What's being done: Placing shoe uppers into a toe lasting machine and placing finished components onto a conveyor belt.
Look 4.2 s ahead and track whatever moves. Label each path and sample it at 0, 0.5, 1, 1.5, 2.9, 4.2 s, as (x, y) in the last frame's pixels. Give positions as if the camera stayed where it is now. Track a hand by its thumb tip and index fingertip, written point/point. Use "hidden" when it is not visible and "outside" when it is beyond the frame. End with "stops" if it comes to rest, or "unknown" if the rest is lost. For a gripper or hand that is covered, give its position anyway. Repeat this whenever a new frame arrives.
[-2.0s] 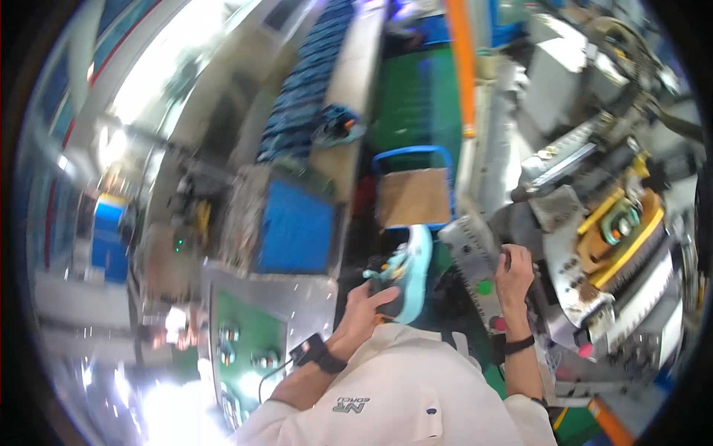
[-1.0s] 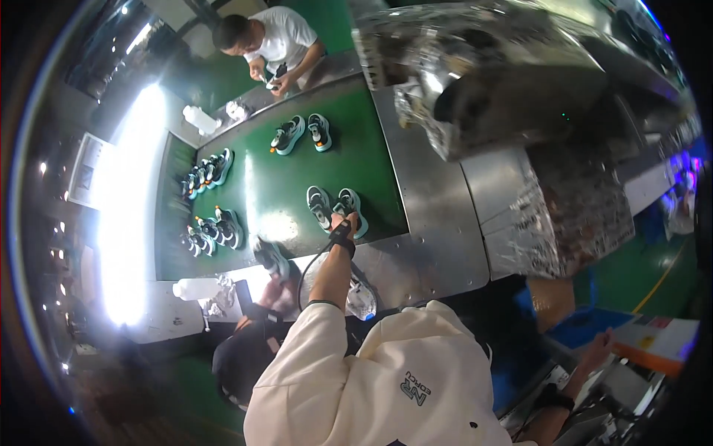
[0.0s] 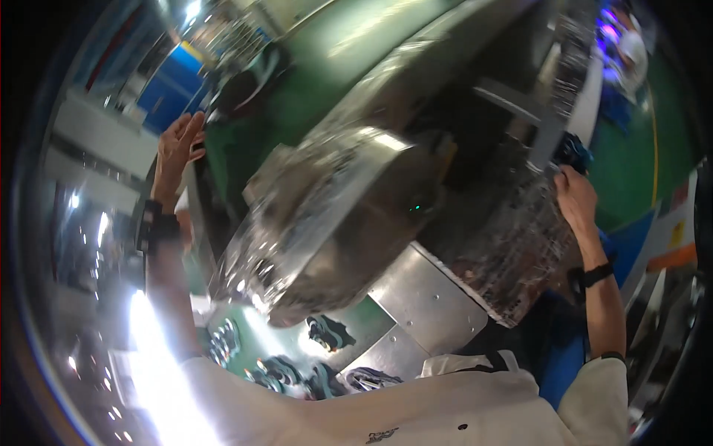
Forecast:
black and turquoise sneaker: (247, 84) (321, 32) (542, 226) (512, 218) hidden (647, 388)
left hand: (198, 115)/(195, 116) (281, 81)/(253, 24) (497, 257)/(505, 199) (506, 252)/(485, 207) unknown
right hand: (561, 175)/(562, 169) (549, 178)/(558, 163) (558, 259)/(570, 210) (540, 243)/(543, 217) unknown

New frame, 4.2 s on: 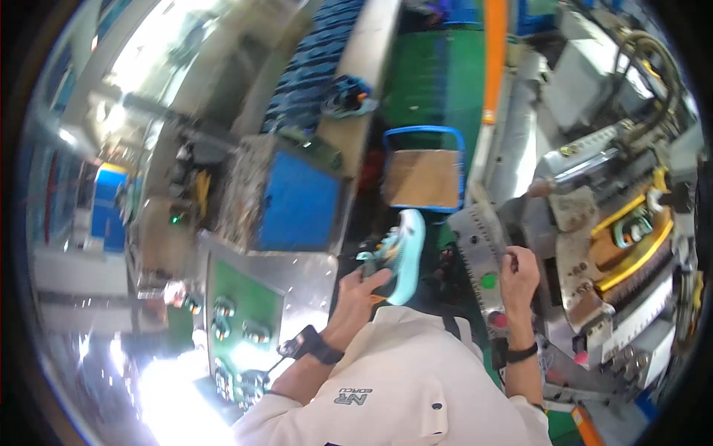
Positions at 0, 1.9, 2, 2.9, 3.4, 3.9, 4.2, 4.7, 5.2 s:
black and turquoise sneaker: (399, 256) (226, 297) stops
black and turquoise sneaker: (632, 229) (632, 229) (632, 229) (632, 229) (632, 229) (624, 219) (614, 227) (446, 205) (388, 263)
black and turquoise sneaker: (129, 203) (129, 203) (129, 203) (129, 181) (355, 251) (618, 375) (642, 356) (626, 234) (634, 230)
left hand: (387, 279)/(388, 268) (143, 266)/(133, 264) (128, 244)/(118, 244) (132, 206)/(119, 179) (317, 228)/(359, 200) (631, 246)/(626, 214) (624, 240)/(621, 227) (439, 224)/(448, 201) (378, 300)/(375, 280)
right hand: (509, 258)/(511, 251) (323, 98)/(333, 90) (319, 102)/(329, 94) (224, 168)/(219, 132) (372, 269)/(395, 234) (610, 394)/(625, 387) (642, 370)/(649, 373) (640, 223)/(646, 228) (518, 250)/(520, 245)

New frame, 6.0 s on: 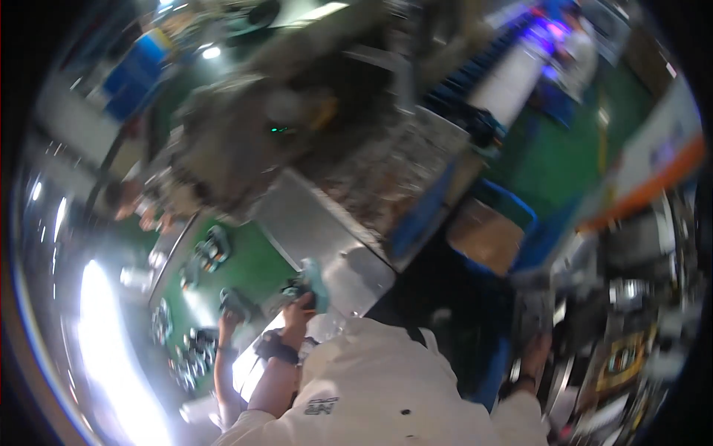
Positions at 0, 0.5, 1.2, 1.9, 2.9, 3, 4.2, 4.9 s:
black and turquoise sneaker: (308, 288) (327, 292) (315, 267) (218, 237) stops
black and turquoise sneaker: (624, 359) (624, 359) (624, 359) (624, 359) (624, 359) (624, 359) (617, 370) (559, 284)
black and turquoise sneaker: (331, 0) (331, 0) (331, 0) (203, 63) (589, 322) (595, 334) (616, 395) (621, 359)
left hand: (308, 295)/(308, 294) (329, 309)/(325, 302) (324, 271)/(323, 272) (258, 236)/(242, 238) (571, 303)/(584, 288) (584, 317)/(596, 296) (600, 364)/(598, 361) (532, 286)/(524, 276)
right hand: (537, 335)/(542, 333) (541, 335)/(543, 335) (462, 36)/(455, 20) (245, 34)/(245, 18) (568, 365)/(609, 329) (573, 388)/(607, 345) (626, 394)/(623, 401) (581, 349)/(586, 347)

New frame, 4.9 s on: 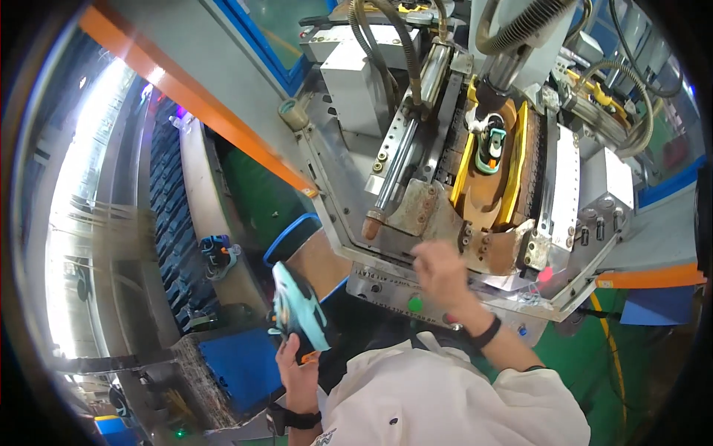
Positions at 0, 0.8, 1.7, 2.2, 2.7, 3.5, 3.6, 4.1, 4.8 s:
black and turquoise sneaker: (299, 312) (325, 323) (308, 423) outside outside outside stops
black and turquoise sneaker: (490, 145) (490, 145) (490, 145) (490, 145) (490, 145) (490, 145) (490, 145) (490, 145) (497, 164)
black and turquoise sneaker: (118, 398) (118, 398) (118, 398) (118, 398) (136, 412) outside outside (532, 349) (600, 187)
left hand: (294, 338)/(293, 331) (313, 343)/(317, 331) (319, 418)/(323, 415) outside (322, 445)/outside (199, 440)/(213, 423) (213, 443)/(229, 421) (484, 293)/(475, 246) (496, 167)/(490, 169)
right hand: (422, 258)/(421, 252) outside (186, 140)/(178, 126) (90, 309)/(82, 310) unknown

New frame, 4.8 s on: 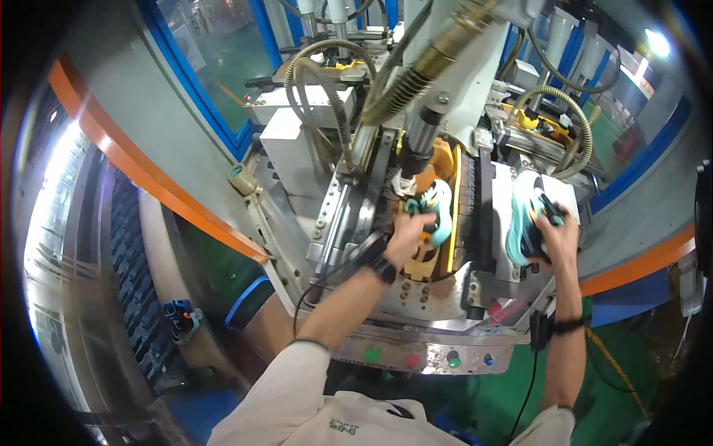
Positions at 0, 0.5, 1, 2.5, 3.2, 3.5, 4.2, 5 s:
black and turquoise sneaker: (431, 212) (254, 349) (269, 369) outside outside outside stops
black and turquoise sneaker: (531, 219) (427, 200) (436, 197) (436, 197) hidden hidden hidden hidden
left hand: (429, 216)/(424, 219) (253, 378)/(256, 361) (262, 396)/(266, 389) outside outside unknown
right hand: (536, 219)/(547, 205) (434, 179)/(445, 174) (355, 341)/(353, 333) (388, 168)/(384, 155) (182, 260)/(181, 250) (154, 357)/(156, 352) (167, 396)/(162, 387) outside

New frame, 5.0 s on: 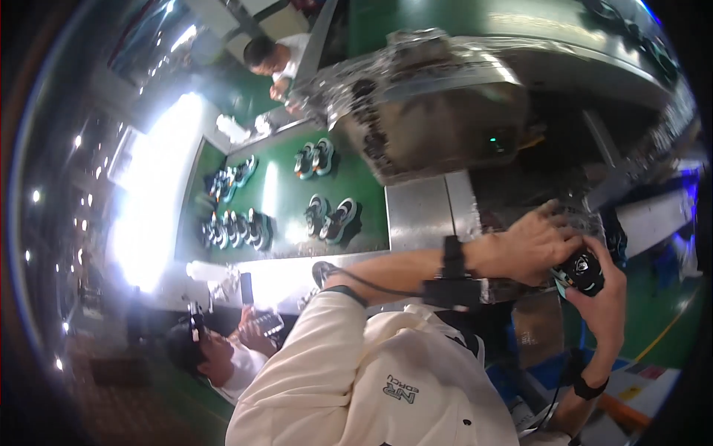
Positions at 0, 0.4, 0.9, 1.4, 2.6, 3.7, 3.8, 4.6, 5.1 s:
black and turquoise sneaker: hidden hidden hidden hidden outside (489, 426) (478, 420) (369, 211) (334, 154)
black and turquoise sneaker: (579, 268) (572, 259) (583, 267) (568, 258) outside outside outside hidden hidden
left hand: (538, 268)/(573, 239) (399, 220)/(387, 201) (333, 215)/(328, 214) (426, 286)/(433, 285) outside (474, 429)/(476, 416) (462, 423)/(466, 409) (371, 231)/(368, 214) (343, 169)/(334, 163)
right hand: (568, 287)/(585, 238) (580, 275)/(588, 240) (582, 278)/(597, 245) (561, 282)/(592, 271) outside (493, 431)/(498, 430) (495, 425)/(500, 424) (687, 197)/(691, 178) (606, 28)/(606, 17)

